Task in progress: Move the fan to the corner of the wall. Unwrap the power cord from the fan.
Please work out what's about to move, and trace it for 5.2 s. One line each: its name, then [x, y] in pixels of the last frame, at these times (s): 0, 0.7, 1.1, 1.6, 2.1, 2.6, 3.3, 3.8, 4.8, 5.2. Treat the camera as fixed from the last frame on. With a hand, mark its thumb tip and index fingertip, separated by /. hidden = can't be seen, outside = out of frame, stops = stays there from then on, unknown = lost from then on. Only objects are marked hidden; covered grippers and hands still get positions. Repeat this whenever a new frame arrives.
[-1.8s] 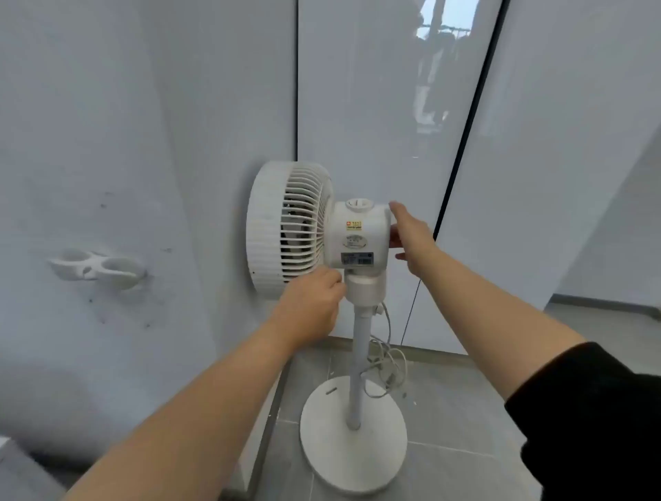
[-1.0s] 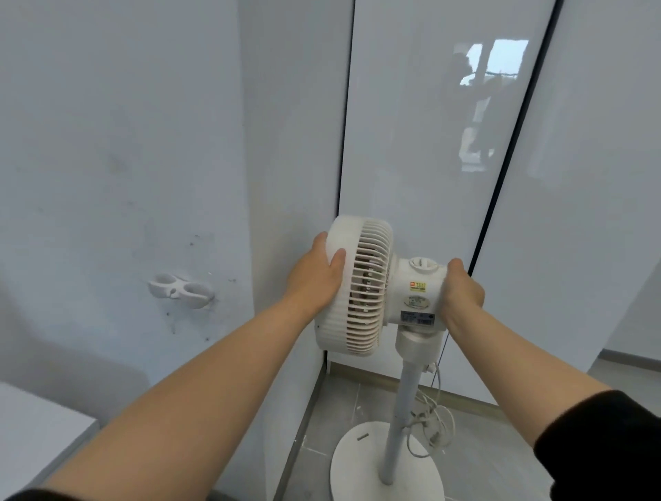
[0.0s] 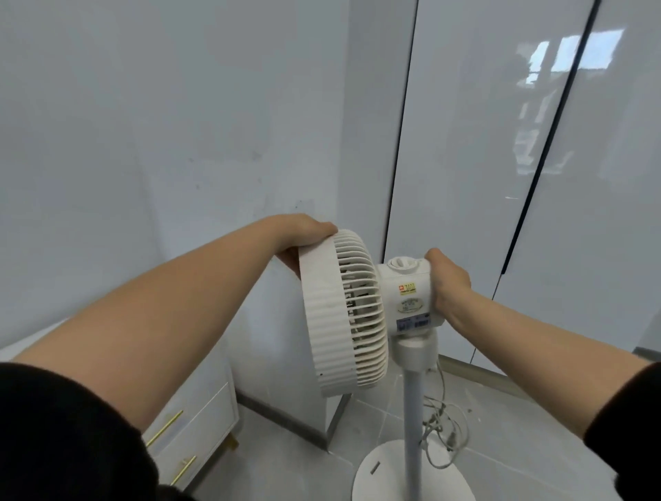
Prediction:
white pedestal fan: [386, 322] [267, 309] [229, 304] [202, 304] [205, 304] [181, 310] [188, 308] stops
white power cord with plug: [442, 430] [320, 397] [268, 392] [243, 394] [238, 397] [238, 397] [271, 395] [334, 360] [286, 391] [286, 423]
left hand: [336, 228]/[324, 250] [216, 213]/[201, 232] [184, 203]/[167, 221] [143, 196]/[138, 217] [209, 215]/[196, 229] [251, 254]/[242, 266] [277, 244]/[269, 256] [309, 301]/[311, 305] [279, 393]/[282, 376] [287, 414]/[285, 397]
right hand: [425, 262]/[427, 271] [311, 249]/[312, 260] [282, 246]/[280, 259] [257, 249]/[257, 261] [270, 249]/[266, 274] [313, 312]/[309, 317] [280, 388]/[286, 385] [314, 363]/[329, 368] [363, 375]/[356, 373] [348, 378]/[342, 378]

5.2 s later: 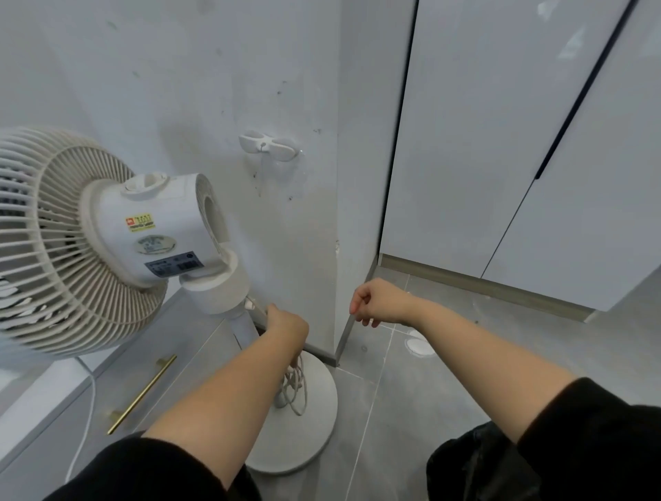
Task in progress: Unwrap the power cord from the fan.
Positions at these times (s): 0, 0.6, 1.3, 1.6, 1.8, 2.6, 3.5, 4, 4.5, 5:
white power cord with plug: [292, 380] [376, 273] [377, 278] [383, 283] [388, 281] [374, 285] [360, 261] [359, 254] [358, 252] [358, 247]
left hand: [294, 354]/[289, 335] [339, 269]/[331, 287] [362, 285]/[352, 250] [369, 279]/[367, 279] [357, 274]/[359, 279] [331, 276]/[337, 274] [330, 267]/[336, 282] [341, 266]/[340, 274] [341, 266]/[337, 283] [335, 257]/[339, 269]
right hand: [361, 314]/[354, 315] [404, 265]/[396, 269] [398, 275]/[392, 267] [399, 275]/[392, 267] [401, 271]/[390, 271] [411, 272]/[400, 265] [413, 245]/[419, 225] [341, 289]/[341, 293] [384, 276]/[378, 285] [373, 275]/[378, 286]

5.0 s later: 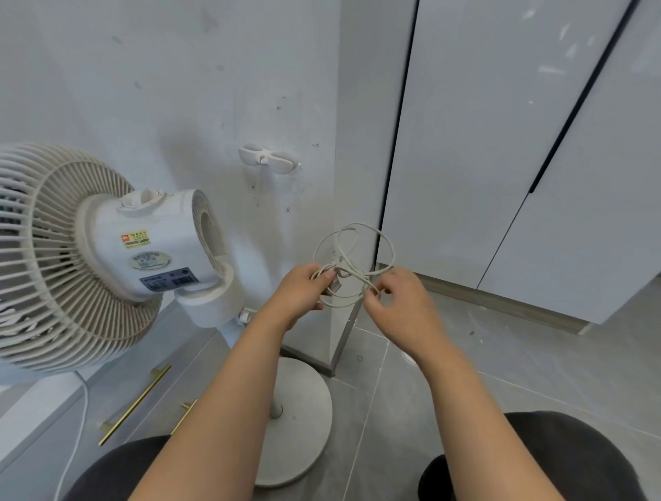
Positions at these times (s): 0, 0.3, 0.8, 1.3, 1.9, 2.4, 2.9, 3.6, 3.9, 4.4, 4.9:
white power cord with plug: [351, 268] [351, 282] [343, 263] [341, 249] [353, 260] [356, 269] [357, 269] [355, 278] [338, 286] [348, 288] [344, 287]
left hand: [331, 269]/[335, 281] [340, 281]/[338, 293] [315, 267]/[324, 272] [316, 255]/[324, 259] [325, 264]/[332, 266] [330, 283]/[336, 283] [334, 289]/[344, 296] [331, 297]/[341, 308] [330, 301]/[338, 313] [335, 295]/[343, 309] [329, 289]/[336, 305]
right hand: [369, 288]/[374, 299] [355, 282]/[367, 290] [398, 272]/[385, 277] [409, 288]/[392, 301] [342, 274]/[346, 289] [355, 281]/[358, 289] [364, 283]/[364, 286] [413, 270]/[402, 260] [356, 288]/[347, 283] [368, 285]/[369, 299] [359, 300]/[361, 294]

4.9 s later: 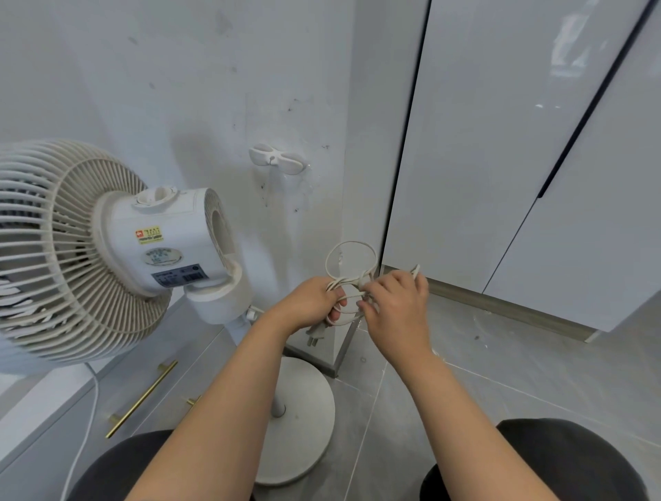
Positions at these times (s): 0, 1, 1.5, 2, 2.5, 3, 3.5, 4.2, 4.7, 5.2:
white power cord with plug: [351, 287] [349, 278] [332, 260] [326, 247] [344, 264] [345, 275] [340, 283] [344, 282] [353, 287] [345, 308]
left hand: [336, 289]/[342, 305] [324, 288]/[347, 282] [312, 271]/[321, 259] [311, 257]/[316, 244] [314, 272]/[333, 265] [311, 271]/[331, 270] [330, 262]/[334, 273] [329, 262]/[335, 266] [326, 266]/[333, 285] [334, 278]/[337, 299]
right hand: [365, 301]/[367, 295] [392, 268]/[384, 281] [392, 269]/[386, 266] [401, 297]/[377, 280] [395, 259]/[378, 259] [345, 313]/[340, 310] [352, 268]/[341, 265] [365, 260]/[369, 260] [392, 254]/[389, 251] [351, 285]/[346, 279]

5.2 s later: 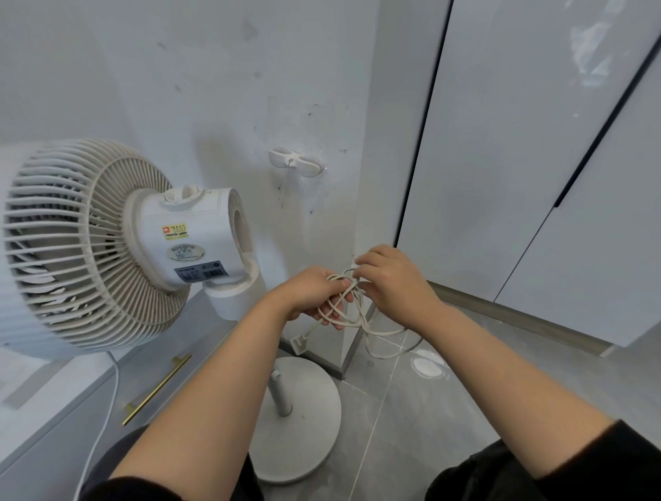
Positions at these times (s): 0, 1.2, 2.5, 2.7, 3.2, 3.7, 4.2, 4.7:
white power cord with plug: [357, 310] [361, 308] [342, 264] [348, 263] [378, 279] [372, 277] [383, 282] [375, 287]
left hand: [348, 279]/[350, 300] [345, 274]/[350, 289] [317, 231]/[317, 247] [306, 241]/[323, 254] [362, 268]/[365, 258] [336, 241]/[337, 249] [376, 266]/[382, 251] [354, 243]/[362, 255]
right hand: [364, 287]/[359, 281] [384, 272]/[378, 281] [347, 288]/[348, 289] [352, 288]/[353, 302] [387, 275]/[383, 287] [404, 277]/[400, 286] [397, 267]/[396, 285] [396, 266]/[398, 280]

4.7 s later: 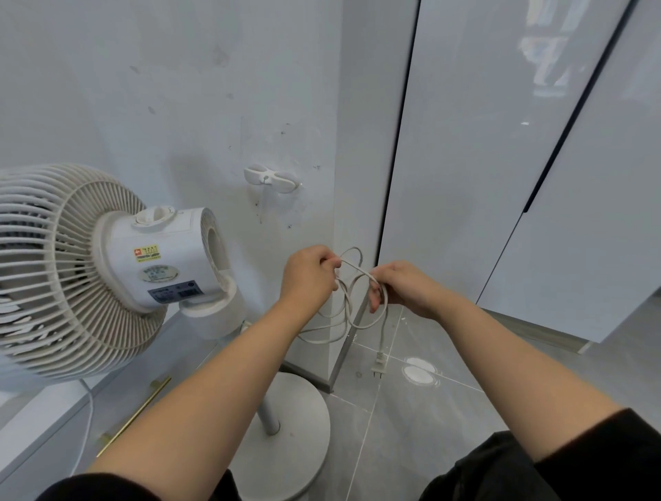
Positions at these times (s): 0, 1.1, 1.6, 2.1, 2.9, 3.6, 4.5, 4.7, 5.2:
white power cord with plug: [352, 299] [352, 299] [351, 290] [352, 279] [336, 263] [349, 282] [338, 331] [342, 324] [353, 301]
left hand: [330, 257]/[338, 268] [281, 241]/[298, 246] [295, 302]/[304, 310] [340, 290]/[342, 283] [309, 257]/[309, 263] [332, 272]/[326, 291] [318, 302]/[334, 301] [324, 304]/[329, 305] [341, 294]/[341, 302]
right hand: [373, 277]/[375, 291] [396, 294]/[385, 305] [392, 274]/[381, 275] [385, 256]/[370, 261] [345, 296]/[348, 318] [361, 269]/[368, 276] [345, 319]/[342, 334] [352, 306]/[353, 318] [359, 287]/[358, 288]

